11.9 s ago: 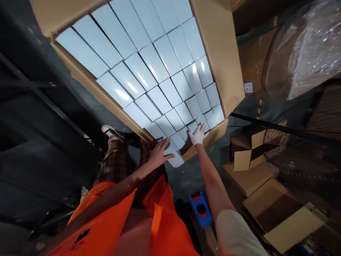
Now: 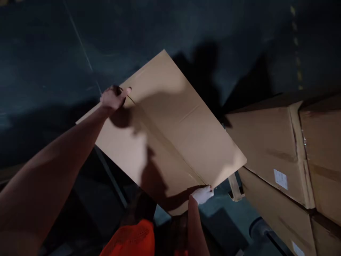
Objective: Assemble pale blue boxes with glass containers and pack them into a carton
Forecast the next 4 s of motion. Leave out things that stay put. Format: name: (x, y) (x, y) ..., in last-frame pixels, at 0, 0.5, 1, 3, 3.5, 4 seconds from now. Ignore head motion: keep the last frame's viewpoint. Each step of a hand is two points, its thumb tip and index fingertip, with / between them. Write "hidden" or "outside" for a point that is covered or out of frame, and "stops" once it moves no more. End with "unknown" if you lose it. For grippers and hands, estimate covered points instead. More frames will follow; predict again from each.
large brown cardboard carton: (164, 134) (129, 116) (140, 87) (113, 95) stops
left hand: (131, 86)/(118, 91) (74, 86)/(69, 93) (82, 106)/(69, 118) unknown
right hand: (186, 176)/(187, 174) (196, 150)/(199, 152) (205, 64)/(212, 63) unknown

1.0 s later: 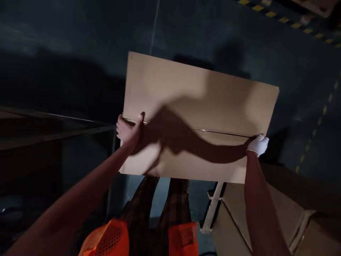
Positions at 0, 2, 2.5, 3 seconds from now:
large brown cardboard carton: (196, 122) (175, 123) stops

